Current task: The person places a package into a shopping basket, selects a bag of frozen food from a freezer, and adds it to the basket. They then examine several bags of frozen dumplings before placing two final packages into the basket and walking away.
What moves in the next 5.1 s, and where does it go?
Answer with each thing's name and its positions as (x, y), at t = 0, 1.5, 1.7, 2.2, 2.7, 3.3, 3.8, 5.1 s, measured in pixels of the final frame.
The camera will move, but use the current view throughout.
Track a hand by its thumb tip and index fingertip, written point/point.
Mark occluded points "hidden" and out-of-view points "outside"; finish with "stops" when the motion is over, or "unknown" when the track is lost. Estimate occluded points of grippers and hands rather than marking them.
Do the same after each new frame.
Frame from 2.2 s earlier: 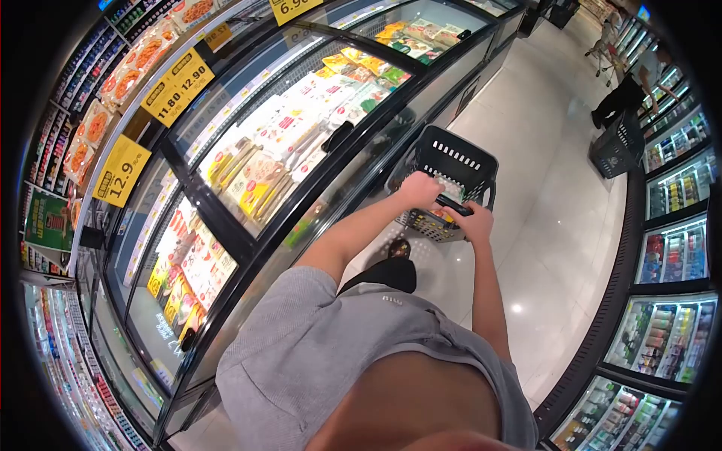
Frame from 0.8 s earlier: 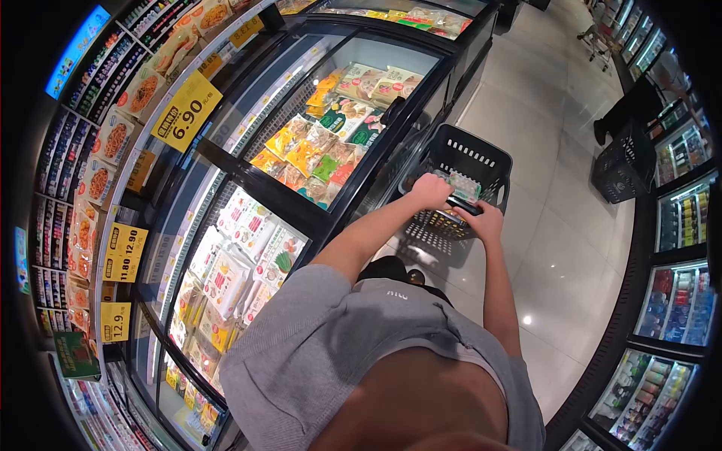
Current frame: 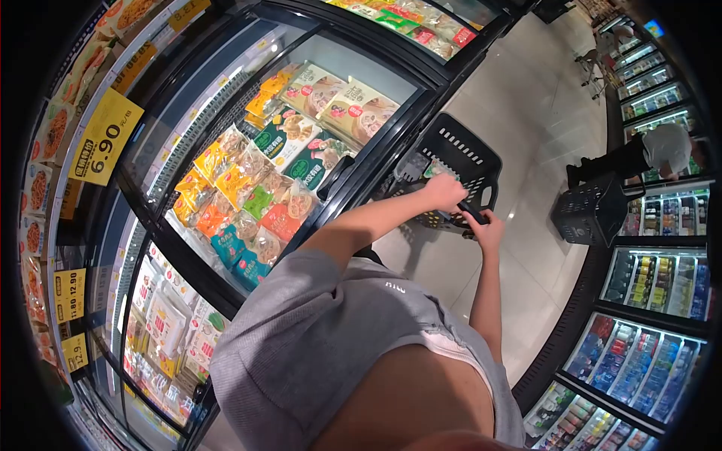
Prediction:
black wheeled shopping basket: (447, 171) (387, 231) stops
left hand: (458, 210)/(453, 197) (416, 204)/(407, 205) (389, 207)/(384, 202) (331, 210)/(324, 200) (331, 204)/(326, 203) (331, 285)/(305, 281) (297, 385)/(276, 382) (209, 426)/(195, 416)
right hand: (465, 213)/(478, 219) (415, 235)/(399, 221) (381, 232)/(365, 222) (331, 221)/(328, 221) (332, 224)/(330, 221) (331, 288)/(326, 279) (307, 371)/(303, 366) (216, 422)/(201, 411)

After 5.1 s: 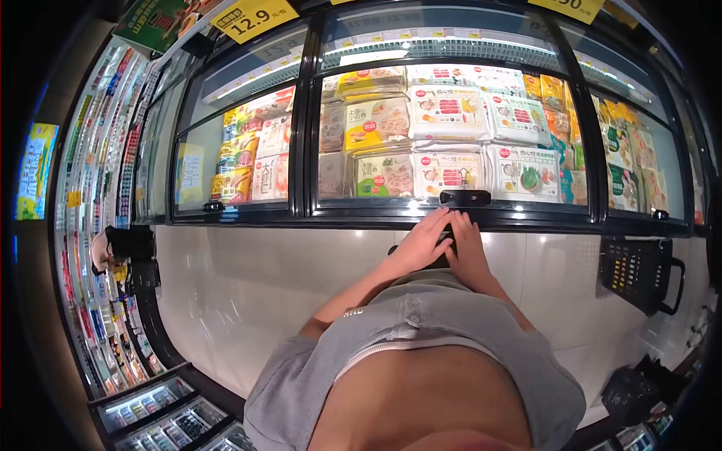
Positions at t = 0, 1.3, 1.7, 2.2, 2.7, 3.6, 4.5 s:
sliding glass freezer lid: (448, 135) (459, 126) (454, 107) (453, 109) (448, 69) (440, 54) (440, 54)
left hand: (448, 241)/(452, 213) (458, 200)/(466, 180) (469, 167)/(466, 148) (464, 162)/(464, 146) (455, 123)/(459, 100) (421, 172)/(418, 167) (374, 154)/(375, 158)
right hand: (448, 245)/(454, 216) (470, 201)/(471, 185) (465, 175)/(466, 156) (459, 172)/(463, 149) (454, 123)/(459, 101) (449, 162)/(451, 152) (398, 152)/(401, 160)

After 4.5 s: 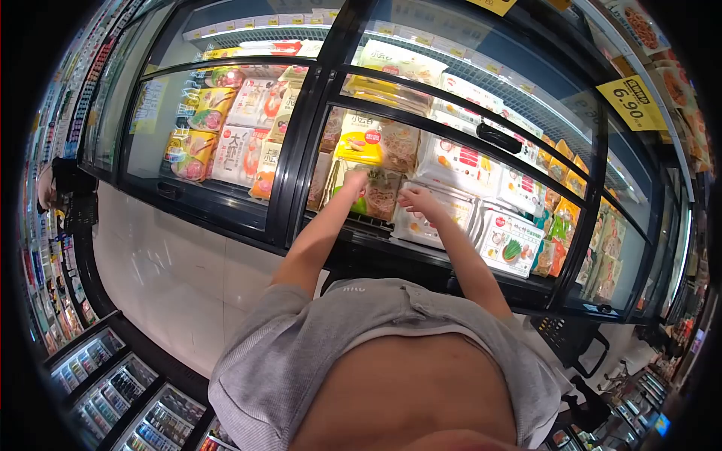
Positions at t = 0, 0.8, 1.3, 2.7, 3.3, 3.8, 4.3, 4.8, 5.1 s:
yellow and cream wonton package: (377, 143) (375, 147) (373, 151) (305, 200) (241, 182) stops
left hand: (368, 170)/(368, 175) (357, 145)/(350, 147) (353, 166)/(341, 170) (272, 260)/(274, 246) (235, 238)/(225, 236) (341, 249)/(343, 243) (358, 200)/(360, 201) (335, 200)/(326, 198) (333, 204)/(325, 202)
right hand: (402, 190)/(400, 195) (398, 155)/(395, 159) (397, 174)/(392, 177) (348, 230)/(342, 217) (336, 206)/(338, 200) (462, 222)/(455, 221) (449, 232)/(444, 233) (352, 184)/(351, 186) (319, 180)/(325, 180)

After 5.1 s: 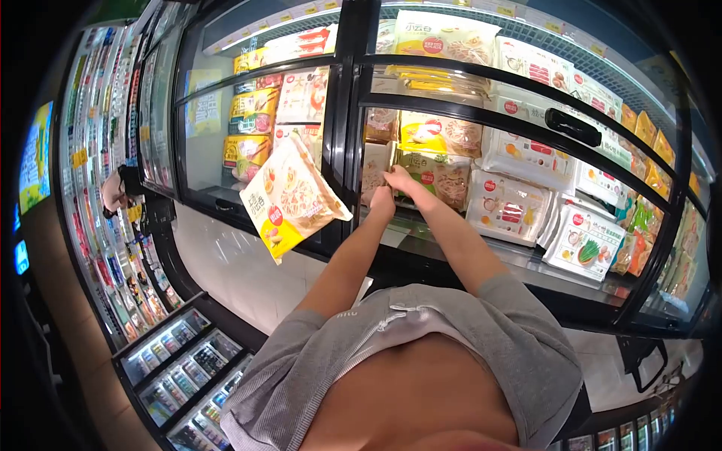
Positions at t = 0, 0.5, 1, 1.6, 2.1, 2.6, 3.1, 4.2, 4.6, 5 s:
orange and cream wonton package: (376, 169) (371, 168) (389, 180) (522, 248) (397, 230) (277, 204) stops
left hand: (396, 199)/(388, 197) (396, 190)/(391, 187) (428, 216)/(434, 217) (437, 239)/(457, 216) (343, 290)/(355, 275) (248, 249)/(253, 241) (312, 276)/(308, 271) (503, 187)/(477, 173) (507, 159)/(497, 156) (503, 178)/(483, 177)
right hand: (381, 173)/(388, 170) (387, 169)/(392, 170) (409, 182)/(411, 183) (584, 297)/(585, 306) (478, 203)/(469, 209) (300, 210)/(297, 179) (504, 292)/(507, 280) (585, 231)/(594, 220) (559, 164)/(578, 155) (596, 210)/(613, 207)

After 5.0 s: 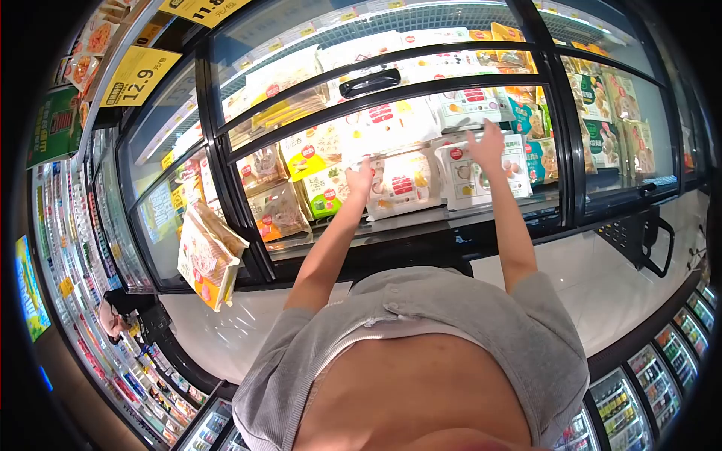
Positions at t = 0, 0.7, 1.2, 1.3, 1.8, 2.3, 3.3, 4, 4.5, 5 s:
sliding glass freezer lid: (370, 47) (370, 47) (370, 47) (370, 47) (370, 47) (370, 47) (373, 69) (374, 132) (401, 114) (401, 114)
white chive dumpling package: (485, 173) (483, 173) (333, 210) (293, 226) (187, 268) (190, 275) (192, 267) stops
left hand: (371, 160)/(361, 168) (447, 210)/(436, 199) (305, 288)/(283, 272) (276, 303)/(257, 288) (189, 327)/(181, 317) (200, 319)/(192, 320) (374, 128)/(362, 113) (401, 263)/(393, 260) (245, 320)/(254, 306) (181, 300)/(189, 286)
right hand: (468, 133)/(487, 120) (523, 175)/(540, 174) (392, 207)/(407, 202) (340, 220)/(357, 210) (201, 270)/(206, 252) (273, 235)/(274, 225) (397, 117)/(386, 105) (427, 244)/(420, 241) (364, 255)/(370, 244) (216, 224)/(231, 210)

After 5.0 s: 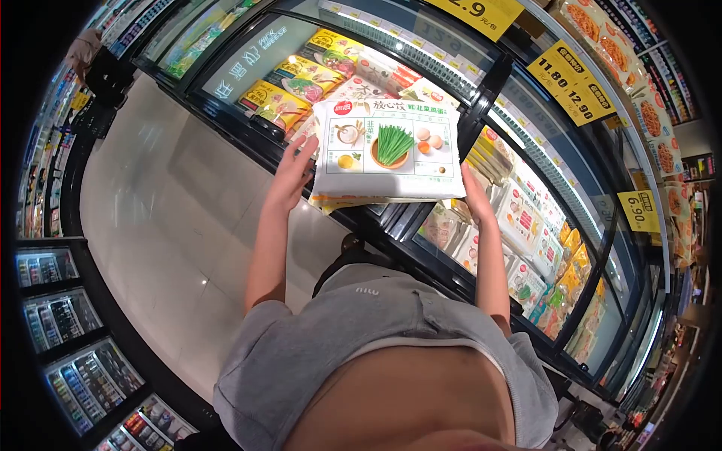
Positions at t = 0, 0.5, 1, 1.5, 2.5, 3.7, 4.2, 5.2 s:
yellow and cream wonton package: (367, 205) (332, 207) hidden hidden hidden hidden hidden (545, 443)
orange and cream wonton package: (367, 200) hidden hidden hidden hidden hidden hidden (547, 441)
white chive dumpling package: (389, 150) (393, 153) (385, 151) (417, 220) (511, 427) outside outside (566, 438)
left hand: (313, 141)/(305, 140) (328, 145)/(327, 146) (321, 143)/(335, 145) (332, 180)/(346, 180) (534, 409)/(524, 402) outside outside (568, 433)/(563, 431)
right hand: (464, 164)/(453, 166) (452, 157)/(442, 158) (458, 130)/(426, 135) (493, 232)/(466, 210) outside/(489, 438) outside outside (570, 441)/(566, 436)

